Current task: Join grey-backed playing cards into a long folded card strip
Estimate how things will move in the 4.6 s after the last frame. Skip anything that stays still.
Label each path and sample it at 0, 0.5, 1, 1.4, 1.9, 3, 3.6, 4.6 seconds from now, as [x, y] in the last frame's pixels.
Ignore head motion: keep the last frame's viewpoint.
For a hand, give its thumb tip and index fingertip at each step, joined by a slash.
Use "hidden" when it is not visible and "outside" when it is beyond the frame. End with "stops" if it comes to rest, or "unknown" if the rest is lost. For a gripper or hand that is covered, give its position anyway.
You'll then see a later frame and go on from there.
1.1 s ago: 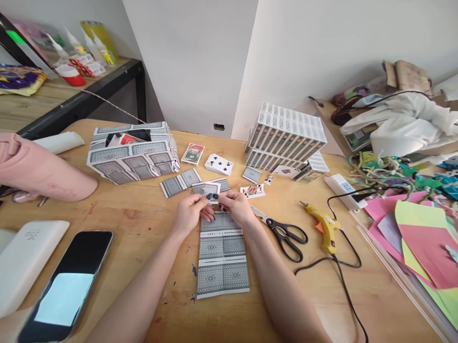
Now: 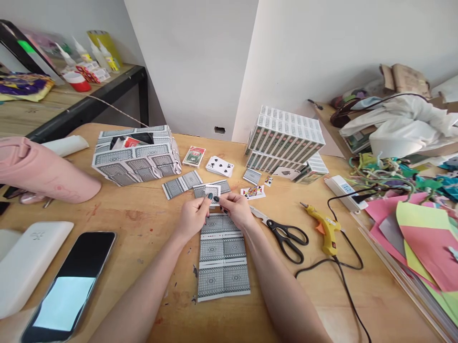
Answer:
folded playing card: [213, 194] [210, 198] [209, 202] [208, 204] [208, 204] [213, 199] [216, 203] [217, 201]
left hand: [212, 198]/[207, 217] [211, 199]/[207, 216] [209, 201]/[206, 223] [203, 196]/[201, 208] [202, 197]/[192, 211] [207, 197]/[208, 207] [210, 200]/[207, 212] [211, 201]/[207, 213]
right hand: [216, 199]/[218, 202] [216, 202]/[217, 206] [214, 205]/[216, 209] [213, 210]/[215, 211] [213, 209]/[215, 211] [219, 194]/[215, 191] [222, 194]/[220, 195] [225, 194]/[225, 203]

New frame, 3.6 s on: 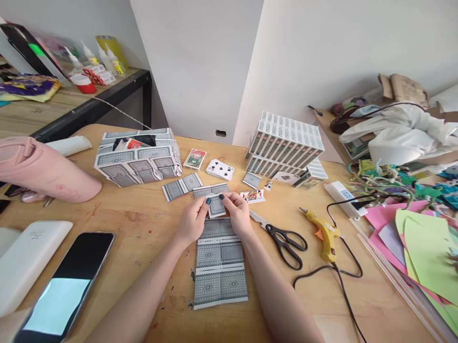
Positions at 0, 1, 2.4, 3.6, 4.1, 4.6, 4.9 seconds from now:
grey-backed joined card panel: [220, 261] [220, 261] [220, 261] [220, 261] [220, 261] [221, 265] [209, 262]
folded playing card: [216, 206] [217, 204] [228, 189] [234, 194] [235, 209] [230, 213] [239, 208]
folded playing card: hidden hidden [198, 195] [208, 214] [200, 208] stops
left hand: [210, 203]/[206, 214] [211, 204]/[207, 216] [198, 201]/[200, 184] [204, 212]/[211, 206] [198, 206]/[200, 201] [217, 233]/[209, 228] [218, 223]/[217, 217]
right hand: [222, 197]/[220, 197] [225, 197]/[225, 206] [235, 188]/[236, 185] [235, 198]/[239, 185] [239, 216]/[234, 202] [234, 212]/[232, 206] [240, 204]/[238, 203]

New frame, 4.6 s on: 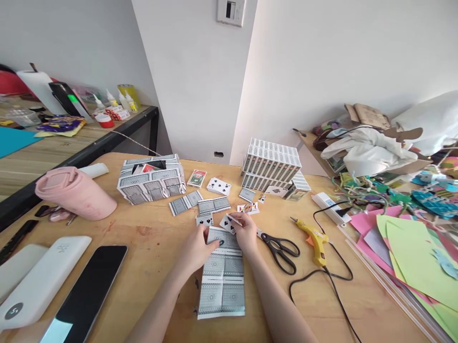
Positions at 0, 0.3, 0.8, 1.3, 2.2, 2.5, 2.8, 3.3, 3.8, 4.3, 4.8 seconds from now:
grey-backed joined card panel: [223, 270] [212, 265] [204, 264] [204, 262] [204, 262] [204, 262] [205, 244] [206, 224] [204, 225] [205, 224] [201, 223]
folded playing card: [230, 224] [237, 218] [230, 221] [231, 219] [229, 224] [231, 222] [239, 213] [242, 213] [240, 214] stops
left hand: [218, 241]/[212, 237] [219, 231]/[218, 227] [210, 229]/[213, 224] [210, 229]/[213, 221] [210, 229]/[211, 225] [209, 228]/[210, 223] [193, 214]/[205, 215] [202, 223]/[199, 214] [201, 222]/[197, 215] [202, 220]/[197, 215] [195, 221]/[190, 216]
right hand: [233, 222]/[231, 217] [237, 214]/[236, 214] [231, 217]/[229, 215] [233, 216]/[230, 214] [231, 219]/[227, 219] [228, 223]/[229, 220] [234, 216]/[235, 210] [236, 214]/[238, 208] [233, 215]/[235, 213] [233, 216]/[235, 214] [235, 215]/[232, 221]

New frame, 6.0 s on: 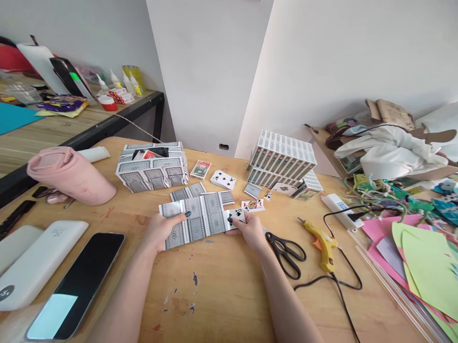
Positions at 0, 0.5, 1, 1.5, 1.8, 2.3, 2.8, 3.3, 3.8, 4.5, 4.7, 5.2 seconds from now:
grey-backed joined card panel: [193, 219] [195, 220] [197, 220] [196, 220] [196, 219] [197, 219] [197, 216] [199, 216] [199, 216] [204, 221] [199, 226] [198, 229]
folded playing card: [235, 219] [234, 222] [234, 221] [233, 219] [233, 218] [230, 218] [230, 210] [235, 210] [235, 212] [242, 217] [236, 229] [237, 238]
left hand: [188, 215]/[183, 210] [190, 215]/[186, 211] [192, 215]/[187, 211] [192, 215]/[187, 210] [192, 215]/[188, 209] [193, 215]/[188, 209] [195, 213]/[190, 208] [197, 214]/[192, 208] [199, 213]/[194, 206] [198, 217]/[195, 210] [195, 221]/[194, 212] [192, 224]/[192, 216]
right hand: [230, 219]/[230, 220] [228, 220]/[228, 221] [229, 219]/[230, 221] [225, 220]/[233, 223] [225, 220]/[233, 224] [225, 221]/[231, 226] [226, 215]/[229, 214] [231, 212]/[231, 212] [228, 214]/[226, 217] [233, 220]/[233, 213] [239, 214]/[227, 212] [238, 215]/[231, 223]

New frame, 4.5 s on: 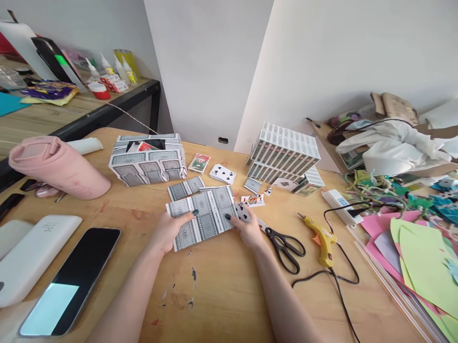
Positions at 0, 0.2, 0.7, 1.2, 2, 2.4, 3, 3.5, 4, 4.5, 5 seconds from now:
grey-backed joined card panel: [203, 216] [198, 221] [196, 225] [204, 225] [200, 210] [215, 254] [210, 261] [212, 272] [214, 276] stops
folded playing card: [242, 212] [236, 225] [236, 234] [234, 220] [231, 199] [231, 205] [199, 209] [197, 221] [198, 227] stops
left hand: [197, 213]/[194, 205] [194, 216]/[193, 207] [190, 220]/[190, 211] [202, 219]/[200, 210] [198, 211]/[195, 204] [181, 209]/[203, 199] [199, 216]/[198, 214] [197, 222]/[198, 219] [202, 227]/[196, 234] [203, 227]/[197, 233] [206, 228]/[200, 234]
right hand: [232, 216]/[233, 208] [240, 210]/[227, 207] [238, 211]/[230, 219] [227, 211]/[223, 207] [234, 213]/[237, 201] [230, 212]/[228, 211] [210, 228]/[208, 228] [206, 240]/[199, 234] [207, 244]/[201, 240] [206, 243]/[201, 241] [206, 241]/[206, 243]

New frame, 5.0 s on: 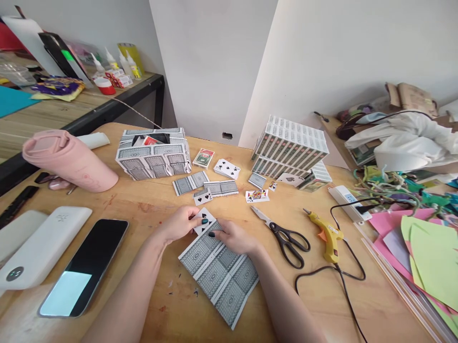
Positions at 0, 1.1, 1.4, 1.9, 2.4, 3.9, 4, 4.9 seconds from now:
grey-backed joined card panel: [218, 270] [220, 260] [220, 250] [223, 253] [225, 253] [226, 254] [225, 249] [226, 232]
folded playing card: [204, 220] [217, 213] [223, 204] [227, 202] [231, 204] [230, 207] [231, 202] [219, 188]
folded playing card: [203, 197] [203, 197] [203, 197] [206, 193] [208, 200] [209, 208] [211, 203] [198, 197]
left hand: [210, 221]/[204, 227] [212, 216]/[218, 212] [193, 199]/[202, 196] [202, 200]/[201, 199] [202, 200]/[200, 196] [202, 209]/[205, 205] [209, 213]/[210, 201] [205, 203]/[195, 194]
right hand: [210, 234]/[210, 236] [215, 218]/[217, 222] [225, 208]/[222, 207] [224, 218]/[224, 205] [226, 218]/[226, 208] [224, 217]/[226, 210] [226, 214]/[227, 205] [238, 209]/[231, 202]

